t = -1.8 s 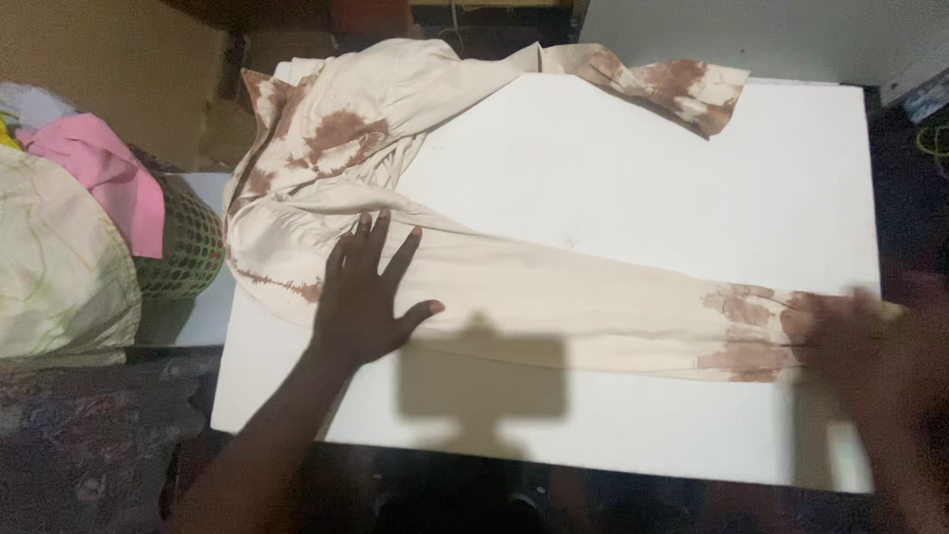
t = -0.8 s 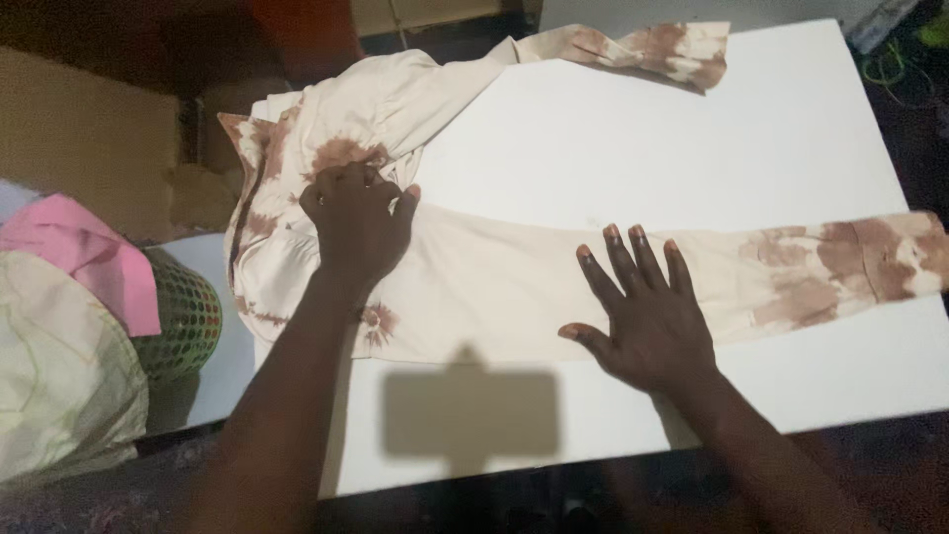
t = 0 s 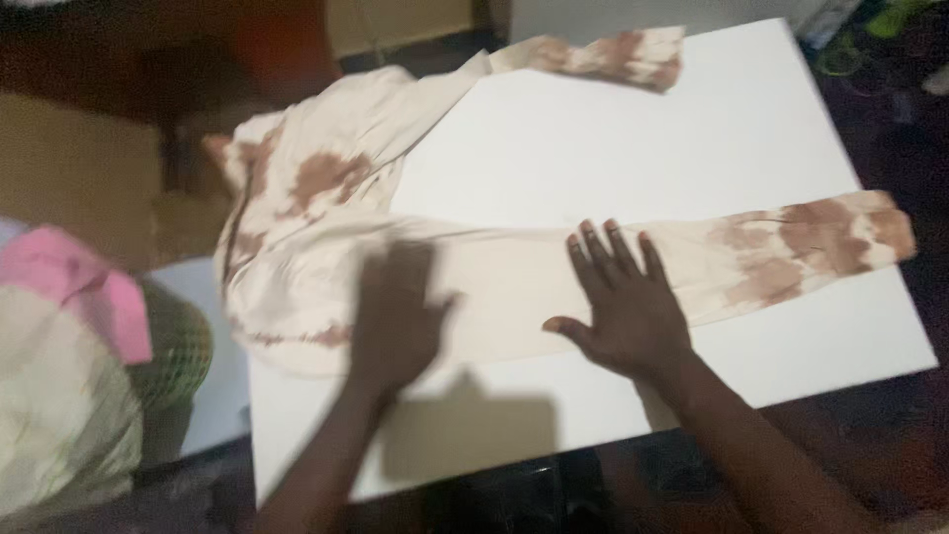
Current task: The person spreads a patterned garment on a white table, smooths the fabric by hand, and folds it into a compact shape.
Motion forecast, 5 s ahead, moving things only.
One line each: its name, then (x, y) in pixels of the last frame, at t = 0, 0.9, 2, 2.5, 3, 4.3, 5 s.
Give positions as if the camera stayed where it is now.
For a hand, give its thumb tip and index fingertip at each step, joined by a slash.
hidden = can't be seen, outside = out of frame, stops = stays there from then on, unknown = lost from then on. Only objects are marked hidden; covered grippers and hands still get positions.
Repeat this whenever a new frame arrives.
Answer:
cream shirt with brown tie-dye patches: (378, 230) (420, 226) (453, 235) (407, 243) (387, 228) (371, 231) (371, 231)
left hand: (463, 295)/(437, 241) (601, 335)/(544, 213) (667, 289)/(640, 235) (439, 350)/(391, 258) (592, 306)/(569, 229) (479, 426)/(436, 359) (482, 465)/(416, 414)
right hand: (547, 320)/(578, 235) (627, 302)/(655, 218) (675, 289)/(678, 232) (661, 329)/(688, 227) (652, 332)/(684, 232) (658, 368)/(672, 287) (856, 231)/(839, 253)

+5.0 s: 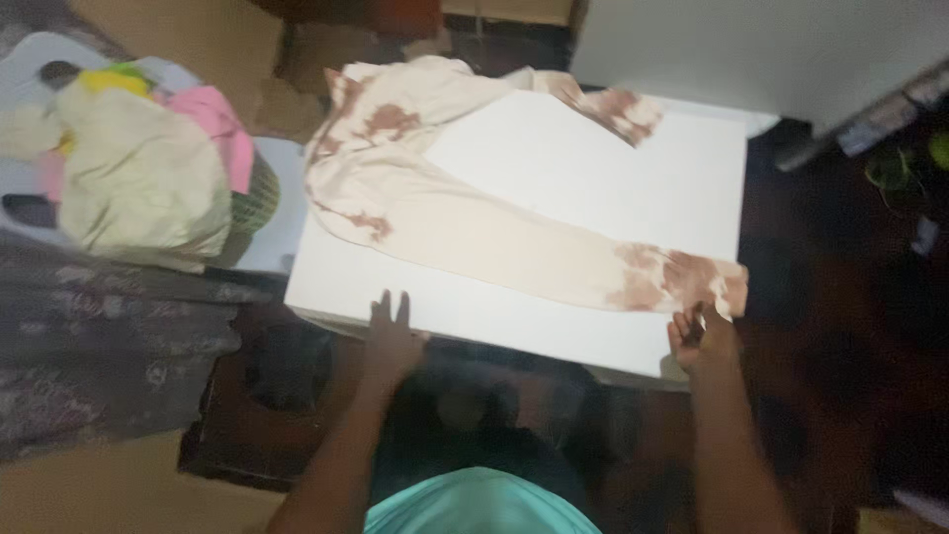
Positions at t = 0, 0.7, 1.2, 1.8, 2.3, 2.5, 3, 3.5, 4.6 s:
cream shirt with brown tie-dye patches: (415, 171) (418, 156) (418, 179) (458, 170) (530, 191) (552, 197) (652, 257) (607, 214) outside
left hand: (426, 332)/(401, 290) (358, 213)/(351, 222) (333, 193)/(330, 199) (366, 164)/(384, 164) (586, 323)/(587, 283) (509, 275)/(505, 262) (573, 382)/(581, 351) (501, 259)/(531, 277) (488, 6)/outside
right hand: (709, 299)/(695, 309) (703, 313)/(686, 317) (579, 316)/(570, 320) (652, 357)/(659, 365) (583, 245)/(584, 243) (644, 258)/(643, 255) (839, 353)/(826, 317) (676, 339)/(660, 313) outside

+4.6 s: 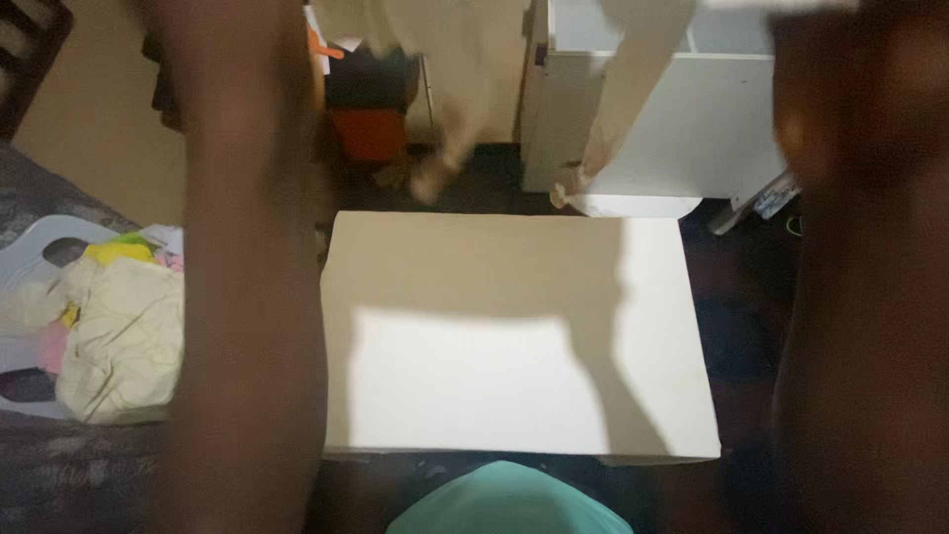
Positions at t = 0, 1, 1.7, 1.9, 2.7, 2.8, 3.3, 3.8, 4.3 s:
cream shirt with brown tie-dye patches: (474, 37) (525, 311) (505, 244) (476, 275) (460, 295) (466, 303) (476, 297) (483, 303) (467, 291)
left hand: (394, 145)/(363, 137) (419, 411)/(396, 395) (471, 296)/(479, 272) (454, 358)/(458, 342) (465, 395)/(472, 378) (449, 383)/(463, 376) (460, 388)/(455, 381) (367, 346)/(396, 346) (427, 385)/(435, 393)
right hand: outside (616, 435)/(612, 428) (494, 362)/(505, 337) (491, 438)/(496, 422) (518, 412)/(519, 380) (534, 391)/(541, 377) (541, 396)/(547, 389) (613, 358)/(600, 346) (601, 378)/(584, 377)

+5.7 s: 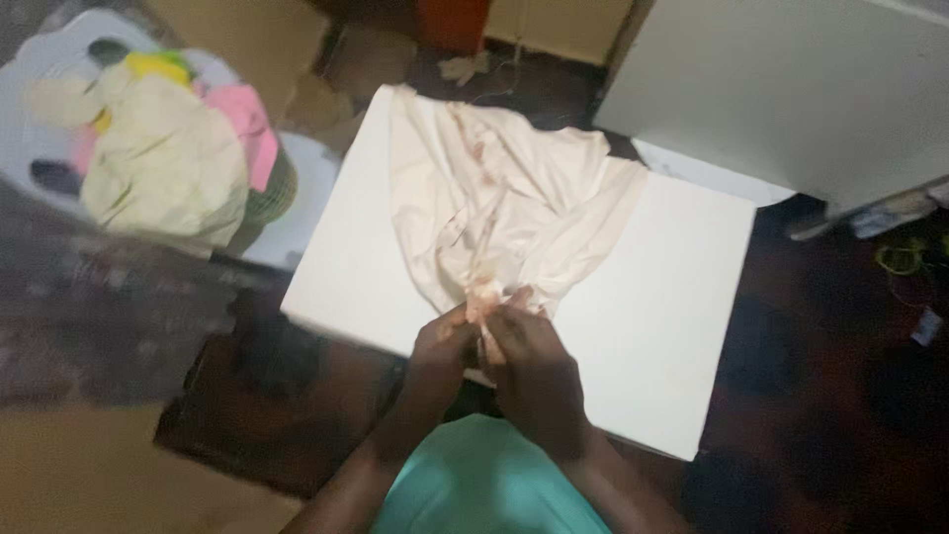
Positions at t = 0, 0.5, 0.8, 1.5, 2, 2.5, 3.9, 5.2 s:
cream shirt with brown tie-dye patches: (497, 208) (484, 200) (479, 203) (467, 201) (479, 235) (611, 249) (409, 247) (497, 196)
left hand: (477, 320)/(500, 317) (449, 297)/(473, 307) (464, 290)/(476, 303) (434, 406)/(431, 393) (394, 321)/(399, 282) (438, 196)/(444, 189) (340, 154)/(347, 158) (367, 184)/(363, 169)
right hand: (491, 343)/(489, 311) (465, 363)/(462, 321) (435, 366)/(435, 342) (465, 258)/(444, 252) (596, 161)/(601, 145) (669, 366)/(696, 343) (623, 451)/(616, 452) (645, 239)/(653, 239)

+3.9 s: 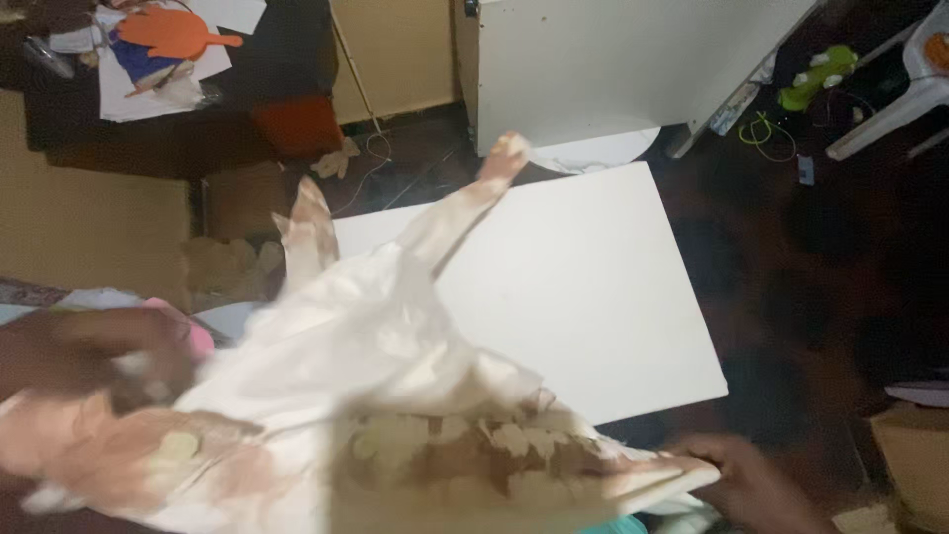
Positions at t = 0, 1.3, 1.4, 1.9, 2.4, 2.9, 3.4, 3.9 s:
cream shirt with brown tie-dye patches: (378, 386) (439, 277) (417, 271) (385, 274) (380, 271) (417, 283) (434, 282) (440, 284)
left hand: (266, 350)/(276, 343) (306, 320)/(294, 305) (334, 337)/(314, 338) (313, 334)/(291, 316) (284, 363)/(281, 318) (265, 347)/(246, 309) (465, 381)/(442, 367) (408, 318)/(415, 333)
right hand: (668, 468)/(662, 470) (592, 261)/(598, 254) (543, 285)/(569, 265) (498, 336)/(494, 338) (427, 341)/(444, 351) (657, 276)/(667, 269) (471, 361)/(463, 374) (456, 385)/(457, 351)

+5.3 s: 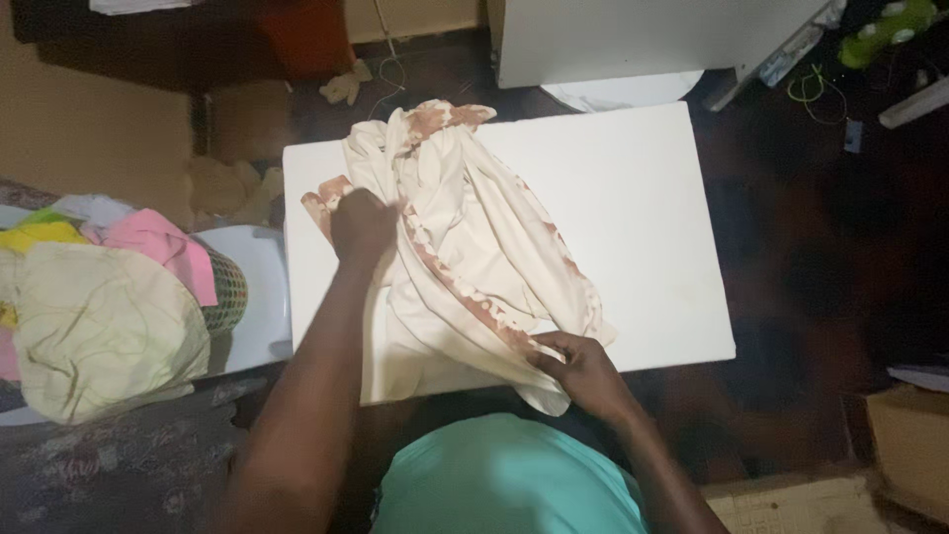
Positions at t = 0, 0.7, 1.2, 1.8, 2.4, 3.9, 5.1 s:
cream shirt with brown tie-dye patches: (460, 260) (470, 257) (447, 230) (456, 230) (468, 221) (450, 211) (470, 204)
left hand: (402, 207)/(385, 217) (387, 147)/(376, 163) (487, 300)/(478, 282) (499, 317)/(494, 311) (527, 221)/(532, 233) (512, 273)/(510, 265) (529, 263)/(526, 260)
right hand: (530, 354)/(525, 346) (550, 348)/(550, 348) (535, 332)/(540, 317) (576, 291)/(591, 284) (595, 301)/(591, 285) (533, 271)/(529, 261) (544, 263)/(536, 260)

